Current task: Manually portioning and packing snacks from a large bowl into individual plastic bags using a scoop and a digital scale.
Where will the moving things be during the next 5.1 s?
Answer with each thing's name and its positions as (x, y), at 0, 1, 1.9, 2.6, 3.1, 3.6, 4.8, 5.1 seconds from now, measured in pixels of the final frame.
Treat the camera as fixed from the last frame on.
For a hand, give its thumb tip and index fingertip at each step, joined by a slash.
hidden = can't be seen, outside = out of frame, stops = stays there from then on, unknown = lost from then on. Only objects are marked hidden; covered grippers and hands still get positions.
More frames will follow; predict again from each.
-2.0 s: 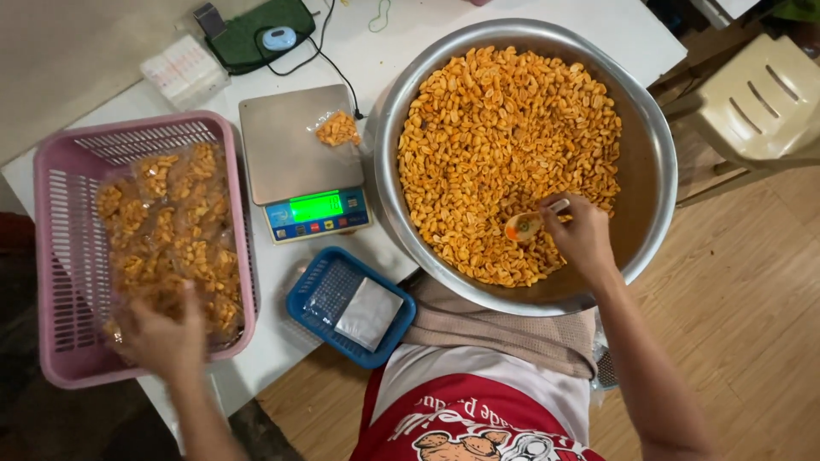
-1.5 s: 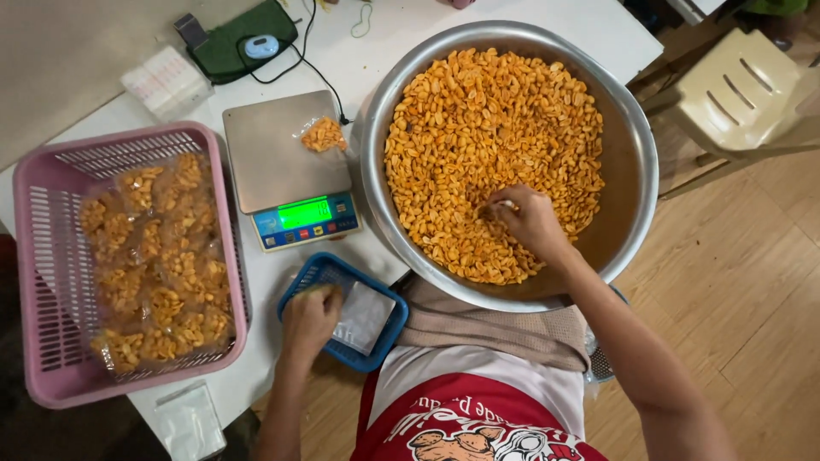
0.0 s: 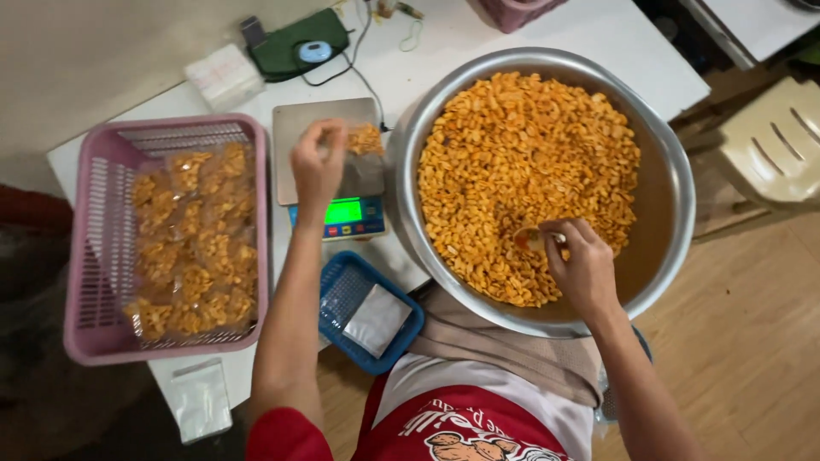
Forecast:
small cream plastic spoon: (536, 238) (552, 212) (484, 145) (601, 196) (628, 265) (522, 237) (574, 220) (556, 248)
small clear snack bag: (364, 140) (477, 248) (151, 312) hidden hidden (144, 318) stops
small clear snack bag: hidden hidden hidden hidden hidden (404, 258) (503, 237) (490, 246)
left hand: (347, 136)/(347, 131) (476, 272)/(481, 223) (176, 305)/(140, 308) (382, 314)/(362, 306) (384, 265)/(378, 260) (412, 262)/(416, 252) (508, 252)/(512, 216) (496, 258)/(503, 226)
right hand: (548, 234)/(542, 228) (572, 200)/(574, 195) (492, 137)/(490, 131) (633, 186)/(626, 185) (645, 259)/(651, 253) (521, 243)/(516, 236) (571, 223)/(569, 219) (571, 244)/(569, 236)

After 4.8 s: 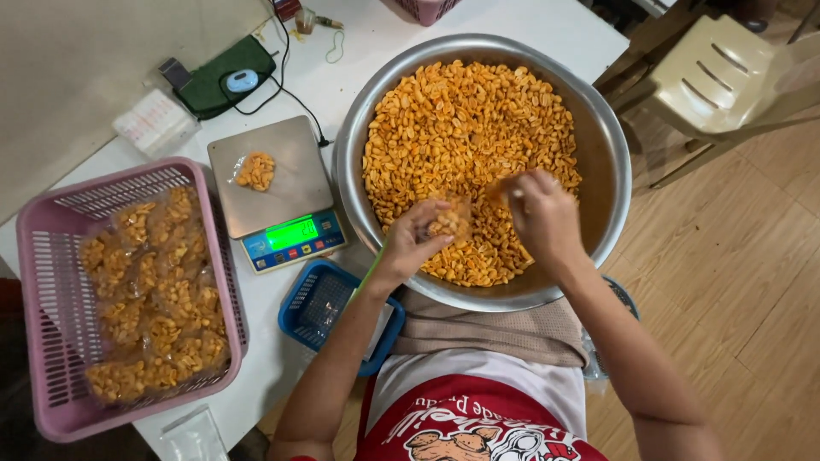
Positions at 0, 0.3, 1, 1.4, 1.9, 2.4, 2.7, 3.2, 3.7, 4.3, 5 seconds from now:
small cream plastic spoon: (507, 191) (500, 221) (523, 201) (495, 232) (490, 239) (497, 233) (505, 229) (488, 236) (515, 196) (486, 222) (498, 193)
small clear snack bag: (255, 170) (255, 170) (255, 170) (255, 170) (387, 225) (456, 252) (477, 260) (120, 280) hidden hidden hidden
small clear snack bag: (447, 222) (438, 233) (361, 167) (298, 153) stops
small clear snack bag: hidden hidden hidden hidden hidden hidden hidden hidden (331, 294) (399, 255) (464, 233)
left hand: (453, 235)/(449, 200) (446, 244)/(445, 212) (363, 170)/(368, 161) (262, 189)/(263, 181) (379, 228)/(381, 206) (439, 224)/(448, 228) (456, 241)/(463, 241) (159, 293)/(146, 283) (360, 306)/(341, 303) (401, 269)/(403, 261) (464, 248)/(460, 218)
right hand: (505, 194)/(503, 191) (514, 215)/(511, 207) (546, 188)/(545, 186) (508, 225)/(504, 220) (500, 234)/(497, 227) (497, 232)/(495, 225) (498, 233)/(494, 226) (500, 224)/(500, 225) (527, 196)/(525, 191) (495, 209)/(498, 203) (516, 184)/(515, 178)

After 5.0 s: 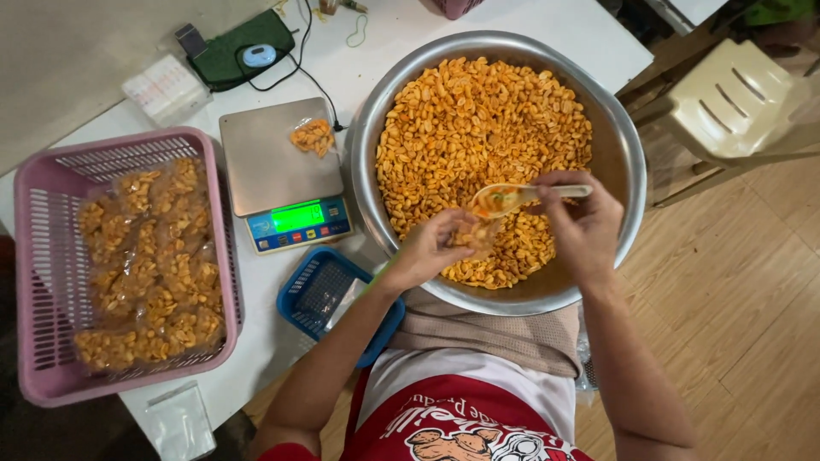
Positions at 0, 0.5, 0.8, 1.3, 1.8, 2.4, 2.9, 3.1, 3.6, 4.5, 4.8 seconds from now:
small cream plastic spoon: (519, 197) (536, 211) (512, 226) (513, 227) (496, 195) (472, 229) (478, 214) (496, 199) (517, 214) (489, 207) (478, 202)
small clear snack bag: (313, 137) (313, 137) (307, 134) (87, 254) hidden hidden hidden hidden hidden hidden hidden
small clear snack bag: (475, 234) (299, 141) (248, 149) (248, 149) (248, 149) (248, 149) (248, 149) (248, 149) (248, 149) (344, 216) (422, 235)
small clear snack bag: hidden hidden hidden hidden (330, 285) (399, 262) (454, 230) (465, 233) (370, 166) (306, 148) (306, 148)
left hand: (474, 250)/(474, 219) (318, 140)/(322, 137) (303, 151)/(303, 141) (114, 259)/(102, 256) (364, 296)/(348, 289) (399, 265)/(399, 260) (455, 247)/(447, 216) (467, 253)/(456, 213) (373, 165)/(386, 162) (340, 213)/(330, 178) (428, 258)/(421, 214)
right hand: (538, 189)/(538, 183) (558, 201)/(554, 198) (531, 218)/(527, 216) (526, 211)/(529, 216) (507, 179)/(506, 176) (477, 219)/(478, 216) (485, 213)/(478, 212) (513, 188)/(514, 183) (538, 201)/(533, 197) (505, 200)/(502, 195) (498, 199)/(493, 193)

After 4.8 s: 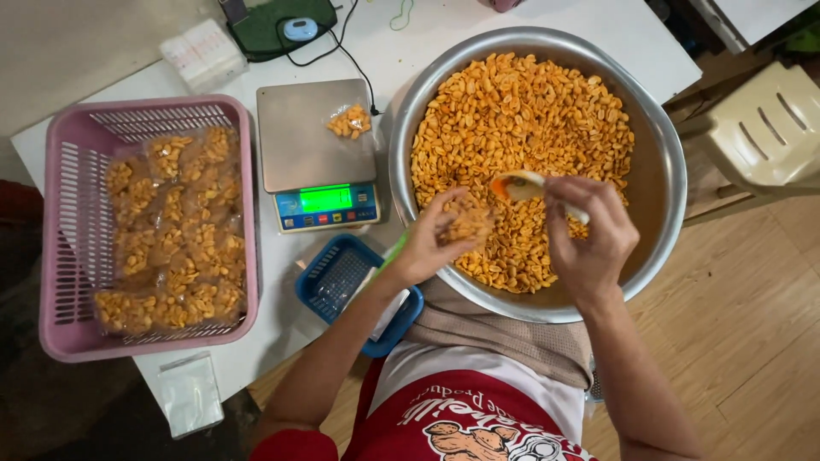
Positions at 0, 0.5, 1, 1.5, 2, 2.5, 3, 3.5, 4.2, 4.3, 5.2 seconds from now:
small cream plastic spoon: (534, 193) (501, 111) (441, 209) (507, 227) (536, 196) (573, 181) (510, 227) (513, 221) (545, 196) (549, 188) (528, 199)
small clear snack bag: (466, 222) (131, 296) stops
small clear snack bag: (350, 122) (350, 122) (350, 122) (350, 122) (350, 122) (350, 122) (350, 122) (394, 160) (478, 226) (473, 222) hidden
small clear snack bag: hidden hidden (344, 275) (363, 240) (484, 224) (487, 219) (292, 119) stops
left hand: (468, 246)/(467, 200) (167, 266)/(145, 280) (370, 288)/(356, 283) (366, 252)/(371, 237) (485, 230)/(482, 216) (494, 218)/(493, 213) (337, 145)/(331, 119) (391, 153)/(372, 119) (476, 246)/(481, 204) (461, 222)/(467, 208) (368, 286)/(356, 282)
right hand: (555, 193)/(552, 185) (501, 113)/(490, 99) (439, 214)/(432, 209) (507, 222)/(506, 220) (544, 190)/(543, 185) (592, 174)/(592, 169) (518, 221)/(514, 214) (528, 213)/(522, 209) (559, 199)/(558, 190) (571, 192)/(566, 187) (525, 198)/(526, 199)

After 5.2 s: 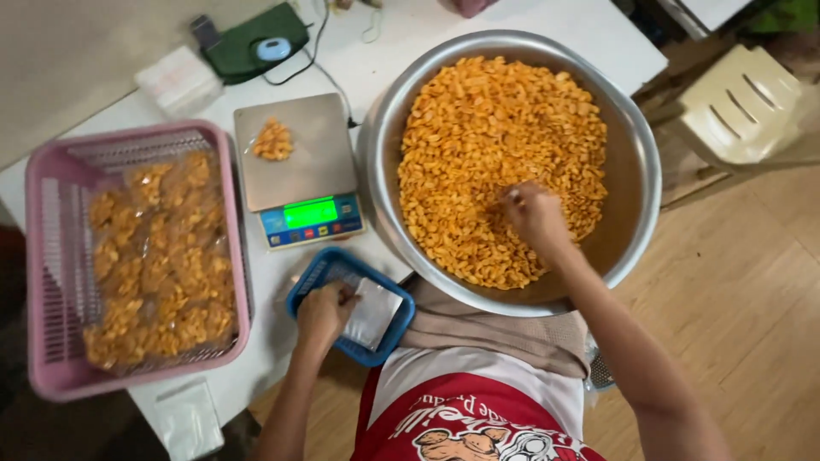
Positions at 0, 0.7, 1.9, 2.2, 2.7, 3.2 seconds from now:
small cream plastic spoon: (509, 199) (524, 206) (537, 209) (532, 217) (519, 230) (522, 227)
small clear snack bag: (272, 141) (272, 141) (272, 141) (267, 146) (456, 226) (488, 243)
small clear snack bag: (341, 284) (426, 254) (324, 132) stops
left hand: (360, 298)/(348, 296) (425, 254)/(424, 250) (332, 152)/(328, 139) (272, 156)/(271, 154) (452, 219)/(451, 211) (488, 229)/(491, 232)
right hand: (506, 198)/(507, 199) (530, 195)/(528, 192) (551, 198)/(551, 195) (541, 206)/(542, 202) (532, 218)/(531, 215) (529, 218)/(526, 216)

